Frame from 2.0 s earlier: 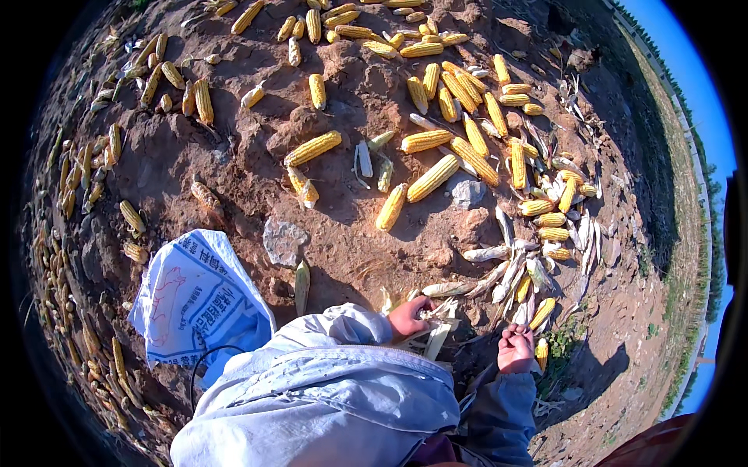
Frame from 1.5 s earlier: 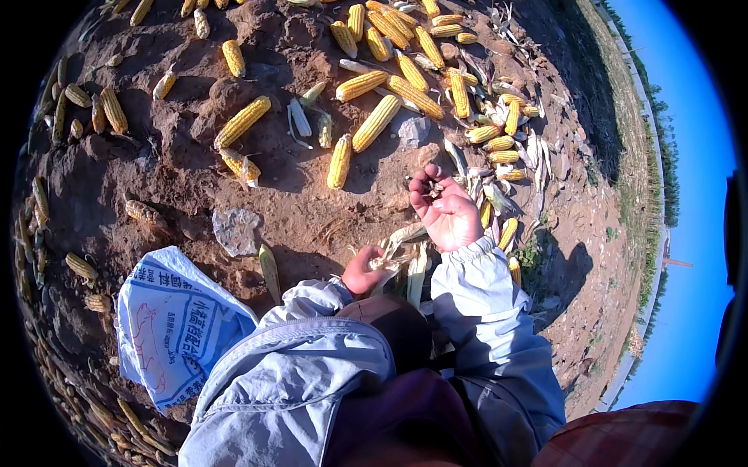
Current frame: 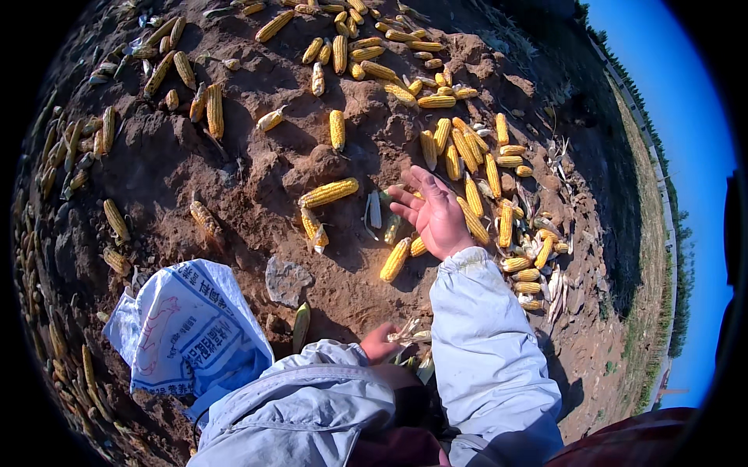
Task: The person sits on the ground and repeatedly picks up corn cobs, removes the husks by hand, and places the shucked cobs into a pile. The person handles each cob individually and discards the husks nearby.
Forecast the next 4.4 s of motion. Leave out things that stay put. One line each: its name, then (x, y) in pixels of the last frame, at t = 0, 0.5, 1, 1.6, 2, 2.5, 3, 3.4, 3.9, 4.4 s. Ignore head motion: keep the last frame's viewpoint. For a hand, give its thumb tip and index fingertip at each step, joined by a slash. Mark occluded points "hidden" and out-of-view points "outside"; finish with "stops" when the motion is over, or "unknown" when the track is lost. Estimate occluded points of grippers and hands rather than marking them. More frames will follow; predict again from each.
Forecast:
short yellow corn cob: (407, 336) (427, 342) (479, 370) (542, 401) (523, 453) (512, 464) (513, 460) outside outside outside
pale corn husk: (415, 333) (426, 345) (439, 359) (459, 402) (442, 420) (393, 431) (396, 441) (449, 461) (453, 451) (453, 451)
left hand: (399, 347)/(398, 332) (430, 351)/(431, 328) (478, 377)/(482, 359) (562, 380)/(558, 389) (524, 460)/(529, 450) outside/(518, 461) (527, 454)/(519, 458) outside outside outside
right hand: (433, 176)/(414, 169) (426, 341)/(430, 324) (483, 378)/(471, 385) (500, 457)/(493, 458) (491, 462)/(514, 457) (476, 452)/(481, 444) (467, 454)/(472, 452) outside outside outside

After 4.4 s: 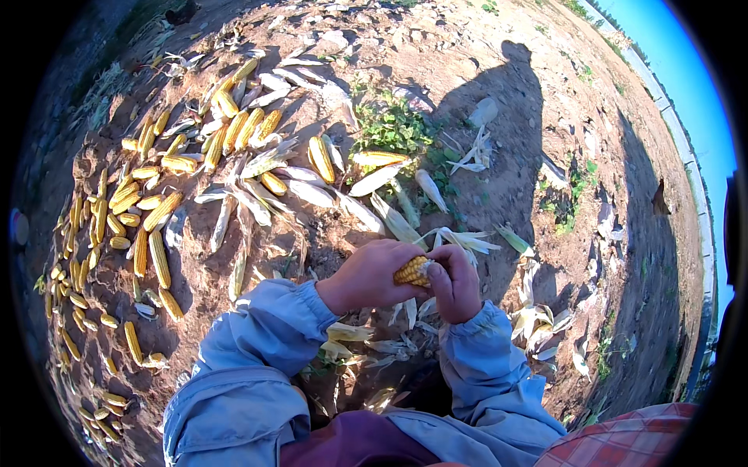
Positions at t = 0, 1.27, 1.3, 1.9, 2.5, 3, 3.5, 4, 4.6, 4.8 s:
short yellow corn cob: (413, 271) (200, 330) (192, 342) hidden hidden hidden hidden hidden hidden hidden
rotten brown corn cob: (396, 221) (396, 221) (396, 221) (396, 221) (396, 221) (396, 221) (396, 221) (396, 221) (370, 225) (336, 242)
stained yellowish corn husk: (396, 221) (396, 221) (396, 221) (396, 221) (396, 221) (396, 221) (396, 221) (396, 221) (370, 220) (337, 236)
left hand: (421, 294)/(424, 256) (191, 323)/(199, 322) (184, 334)/(191, 334) (152, 272)/(153, 272) (286, 259)/(287, 255) (297, 270)/(294, 260) (354, 255)/(357, 240) (358, 287)/(360, 284) (345, 261)/(345, 250) (336, 254)/(343, 246)
right hand: (423, 270)/(432, 254) (400, 261)/(401, 263) (398, 262)/(399, 263) (392, 269)/(394, 269) (399, 283)/(408, 288) (376, 322)/(380, 319) (322, 349)/(322, 329) (405, 298)/(414, 279) (371, 260)/(386, 242) (335, 283)/(348, 263)

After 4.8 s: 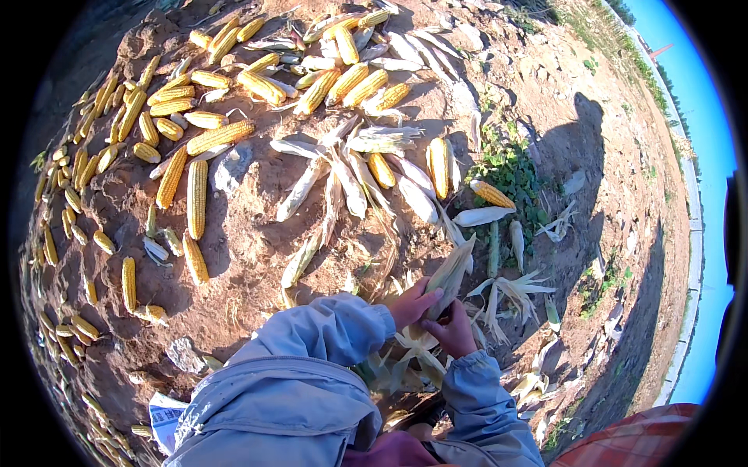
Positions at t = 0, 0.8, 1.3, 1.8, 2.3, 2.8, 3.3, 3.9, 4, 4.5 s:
rotten brown corn cob: (446, 280) (423, 317) (402, 333) (409, 309) (383, 310) (357, 314) (341, 309) (330, 301) (327, 309) (317, 315)
stained yellowish corn husk: (450, 274) (430, 307) (408, 316) (421, 292) (409, 294) (391, 293) (381, 280) (339, 241) (340, 255) (342, 270)
left hand: (441, 293)/(442, 280) (410, 344)/(406, 322) (393, 373)/(400, 343) (392, 327)/(377, 283) (370, 329)/(382, 281) (343, 338)/(365, 295) (344, 345)/(360, 304) (346, 329)/(336, 278) (347, 336)/(339, 286) (328, 344)/(338, 310)
right hand: (425, 319)/(439, 298) (443, 293)/(436, 293) (422, 299)/(409, 302) (446, 289)/(432, 281) (434, 291)/(397, 279) (422, 295)/(379, 279) (411, 281)/(367, 266) (345, 334)/(337, 290) (355, 329)/(342, 284) (347, 328)/(345, 290)

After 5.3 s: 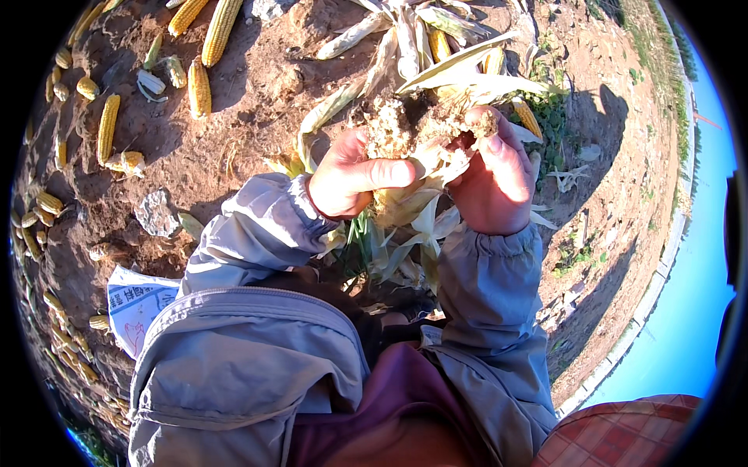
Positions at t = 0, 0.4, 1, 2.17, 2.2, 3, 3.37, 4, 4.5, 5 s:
rotten brown corn cob: (400, 128) (394, 122) (373, 124) (403, 179) (405, 178) (398, 186) (393, 163) (351, 146) (321, 130) (309, 123)
stained yellowish corn husk: (462, 79) (450, 64) (390, 140) (434, 130) (437, 131) (409, 151) (439, 151) (420, 176) (421, 169) (422, 145)
left hand: (411, 170)/(430, 130) (406, 168)/(423, 130) (382, 131)/(380, 115) (402, 171)/(412, 142) (397, 161)/(412, 140) (411, 169)/(420, 160) (372, 116)/(387, 131) (304, 64)/(308, 90) (259, 62)/(261, 90) (235, 63)/(241, 91)
right hand: (491, 138)/(472, 108) (513, 151)/(508, 119) outside (432, 158)/(428, 143) (431, 160)/(428, 145) (414, 170)/(417, 152) (457, 149)/(449, 139) (492, 182)/(489, 176) (522, 182)/(521, 175) (525, 164)/(506, 130)

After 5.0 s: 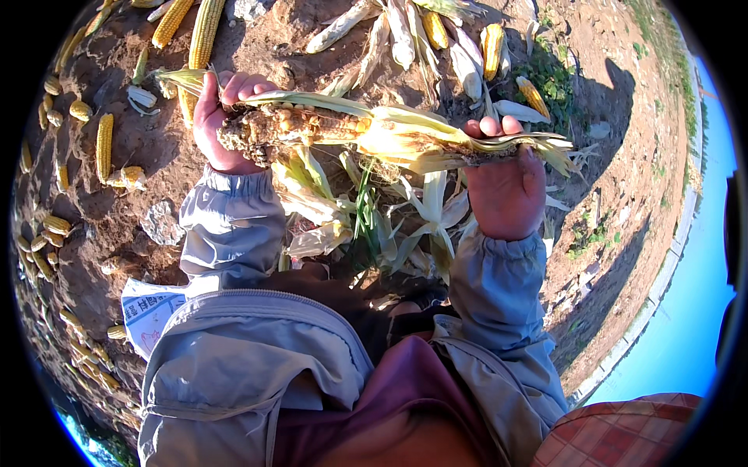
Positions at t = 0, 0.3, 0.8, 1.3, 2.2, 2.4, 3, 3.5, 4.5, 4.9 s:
rotten brown corn cob: (292, 128) (271, 127) (241, 132) (226, 132) (212, 175) (213, 161) (478, 101) (572, 206) (520, 191) (482, 203)
stained yellowish corn husk: (415, 140) (396, 117) (370, 109) (326, 110) (255, 161) (256, 136) (469, 7) (516, 244) (457, 227) (450, 245)
left hand: (213, 73)/(222, 102) (178, 86)/(193, 111) (146, 104)/(164, 119) (144, 109)/(161, 124) (163, 173)/(169, 170) (158, 156)/(165, 153) outside (518, 223)/(503, 253) (476, 284)/(453, 180) (469, 246)/(477, 200)
right hand: (531, 152)/(508, 117) (531, 168)/(547, 140) (399, 148)/(414, 112) (391, 129)/(390, 112) unknown

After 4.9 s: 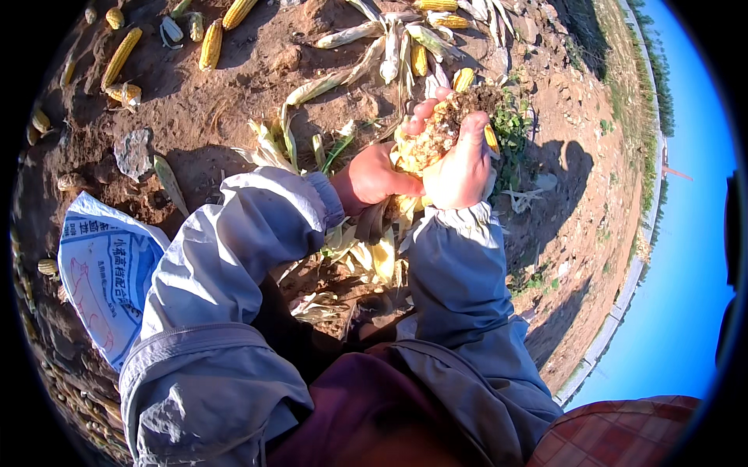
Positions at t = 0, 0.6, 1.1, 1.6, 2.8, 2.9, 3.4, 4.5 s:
rotten brown corn cob: (437, 132) (411, 121) (428, 129) (477, 71) hidden hidden hidden hidden
stained yellowish corn husk: (403, 193) (366, 133) (365, 152) (342, 126) (398, 117) (399, 115) (424, 120) (424, 127)
left hand: (421, 189)/(430, 160) (384, 176)/(374, 167) (356, 195)/(343, 177) (352, 167)/(330, 146) (387, 178)/(390, 114) (388, 183)/(392, 115) (392, 202)/(400, 112) (388, 205)/(395, 117)
right hand: (488, 118)/(441, 95) (451, 90)/(405, 91) (456, 113)/(428, 104) (519, 91)/(484, 74) (439, 147)/(409, 124) (440, 149)/(409, 122) (454, 153)/(425, 121) (426, 165)/(422, 131)

